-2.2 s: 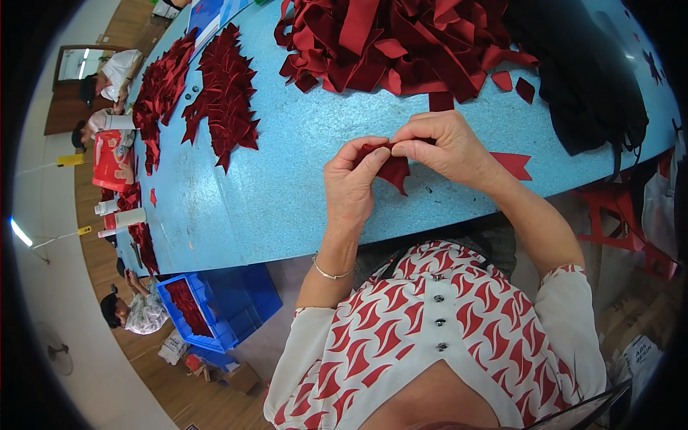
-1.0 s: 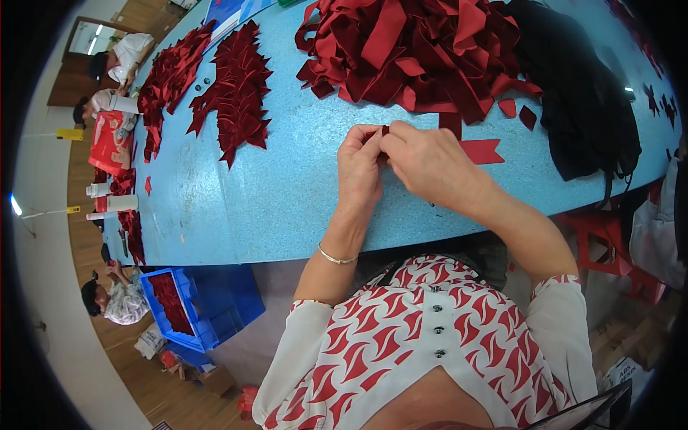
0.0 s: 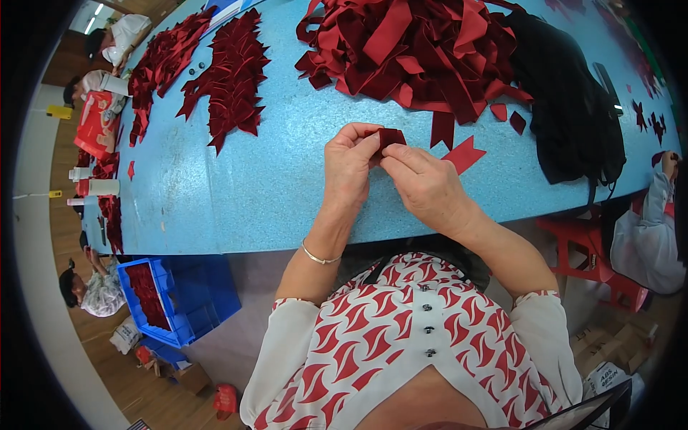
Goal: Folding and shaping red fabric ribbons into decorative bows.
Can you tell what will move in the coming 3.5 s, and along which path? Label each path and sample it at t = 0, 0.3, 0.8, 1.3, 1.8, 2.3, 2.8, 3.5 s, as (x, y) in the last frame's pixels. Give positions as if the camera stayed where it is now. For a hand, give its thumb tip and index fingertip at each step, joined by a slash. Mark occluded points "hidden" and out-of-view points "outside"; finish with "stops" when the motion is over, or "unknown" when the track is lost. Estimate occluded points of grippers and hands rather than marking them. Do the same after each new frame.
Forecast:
red velvet ribbon with notched ends: (390, 142) (390, 144) (377, 155) (380, 161) (413, 147) (400, 131) (388, 138) (388, 159)
left hand: (377, 133)/(379, 128) (375, 134)/(379, 128) (364, 122)/(363, 113) (376, 111)/(374, 100) (399, 155)/(399, 138) (383, 174)/(383, 159) (375, 169)/(377, 156) (372, 188)/(374, 175)
right hand: (399, 174)/(389, 162) (400, 175)/(390, 162) (396, 203)/(397, 187) (380, 180)/(371, 167) (392, 135)/(389, 120) (405, 93)/(398, 81) (389, 104)/(375, 92) (406, 146)/(401, 140)

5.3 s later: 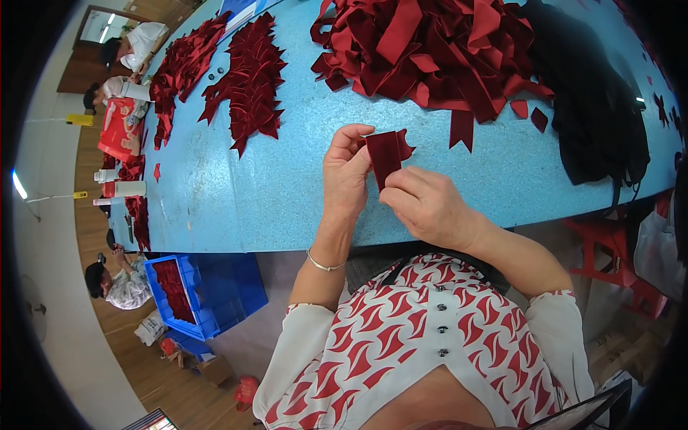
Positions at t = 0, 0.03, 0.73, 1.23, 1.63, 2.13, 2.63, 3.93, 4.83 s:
red velvet ribbon with notched ends: (386, 158) (386, 157) (390, 159) (395, 165) (400, 161) (407, 158) (414, 141) (385, 144) (390, 135)
left hand: (373, 143)/(374, 135) (372, 143)/(371, 135) (377, 144)/(372, 134) (376, 140)/(375, 130) (387, 140)/(392, 130) (395, 138)/(402, 132) (404, 148)/(406, 142) (381, 146)/(382, 133) (372, 130)/(377, 115)
right hand: (394, 204)/(389, 196) (393, 204)/(391, 196) (391, 166)/(386, 142) (397, 152)/(397, 129) (401, 144)/(401, 123) (412, 130)/(409, 123) (421, 113)/(421, 107) (398, 131)/(400, 134) (405, 145)/(392, 129)

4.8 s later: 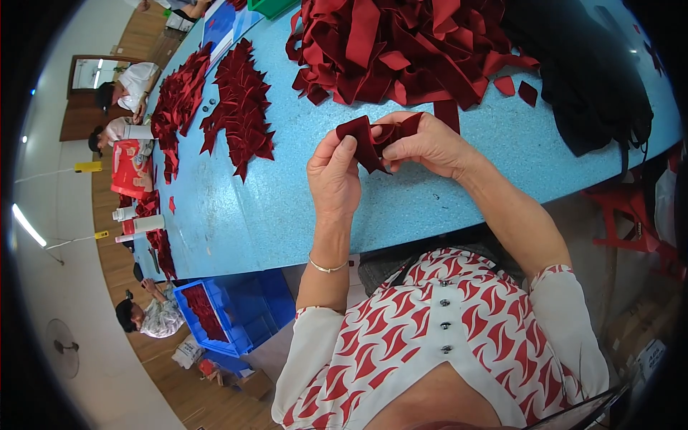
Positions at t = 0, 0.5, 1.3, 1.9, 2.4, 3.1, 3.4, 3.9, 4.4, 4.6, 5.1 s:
left hand: (352, 140)/(355, 125) (346, 140)/(348, 123) (362, 160)/(374, 154) (369, 158)/(367, 149) (372, 150)/(367, 146) (357, 145)/(350, 142) (368, 154)/(363, 153) (367, 147)/(364, 145) (374, 146)/(369, 145) stops

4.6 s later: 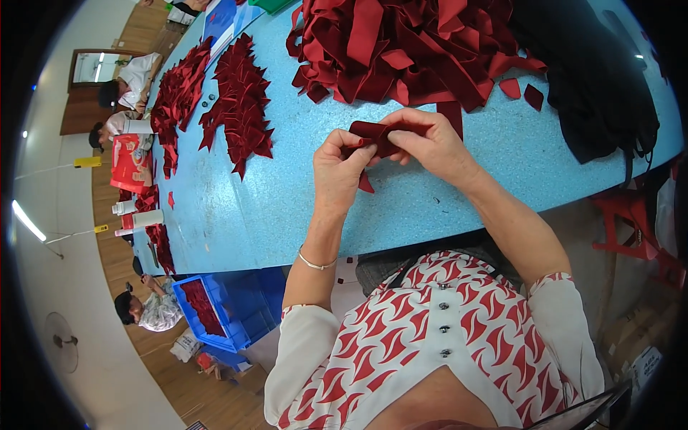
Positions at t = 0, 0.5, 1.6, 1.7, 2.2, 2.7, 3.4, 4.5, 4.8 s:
red velvet ribbon with notched ends: (377, 140) (383, 138) (379, 128) (381, 128) (379, 128) (372, 133) (372, 131) (410, 136) (413, 133)
left hand: (372, 146)/(365, 145) (375, 147)/(367, 144) (375, 138)/(370, 135) (377, 139)/(374, 133) (378, 137)/(380, 128) (370, 139)/(369, 129) (368, 133)/(365, 127) (400, 153)/(386, 128) (397, 151)/(379, 128)
right hand: (391, 137)/(381, 130) (395, 141)/(383, 127) (395, 137)/(390, 130) (396, 134)/(390, 127) (397, 133)/(389, 126) (393, 138)/(384, 130) (388, 135)/(381, 125) (418, 125)/(404, 112) (422, 119)/(406, 108)

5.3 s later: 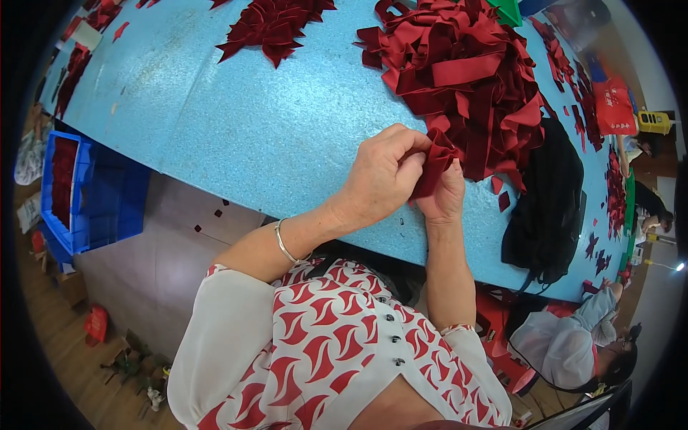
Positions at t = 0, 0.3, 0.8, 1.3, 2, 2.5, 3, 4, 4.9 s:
red velvet ribbon with notched ends: (436, 163) (438, 162) (422, 150) (401, 147) (395, 144) (400, 140) (390, 140) (394, 143) (407, 148)
left hand: (420, 160)/(425, 146) (424, 158)/(425, 146) (415, 151)/(417, 143) (393, 138)/(388, 135) (384, 136)/(379, 128) (376, 126)/(374, 116) (373, 128)/(375, 120) (379, 133)/(374, 127) (396, 134)/(389, 130)
right hand: (452, 164)/(440, 143) (443, 161)/(435, 140) (437, 158)/(433, 142) (421, 162)/(420, 160) (414, 160)/(418, 160) (445, 167)/(448, 164) (413, 159)/(421, 154) (416, 157)/(421, 156) (429, 153)/(434, 152)

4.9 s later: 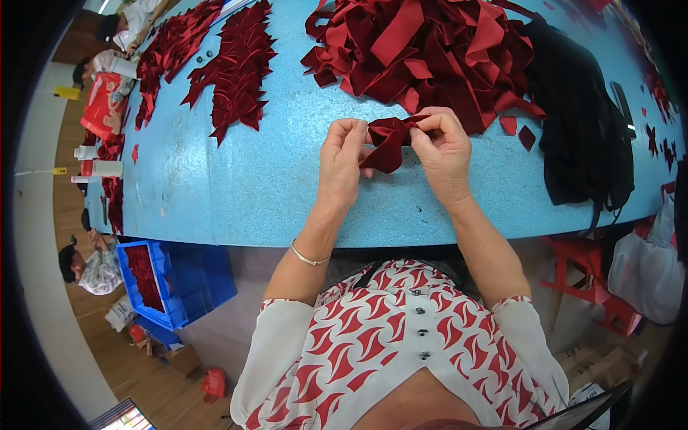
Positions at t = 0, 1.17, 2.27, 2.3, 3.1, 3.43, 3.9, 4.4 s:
red velvet ribbon with notched ends: (391, 139) (391, 144) (401, 131) (401, 131) (406, 136) (412, 136) (407, 137) (399, 138)
left hand: (373, 132)/(367, 131) (384, 144)/(382, 146) (400, 168)/(389, 155) (394, 164)/(385, 153) (385, 143)/(374, 138) (394, 148)/(384, 143) (389, 146)/(386, 136) (384, 136)/(383, 128)
right hand: (414, 131)/(418, 129) (406, 136)/(406, 132) (423, 127)/(429, 119) (423, 127)/(429, 119) (427, 126)/(424, 113) (426, 124)/(424, 115) (424, 129)/(421, 115) (418, 130)/(420, 122)

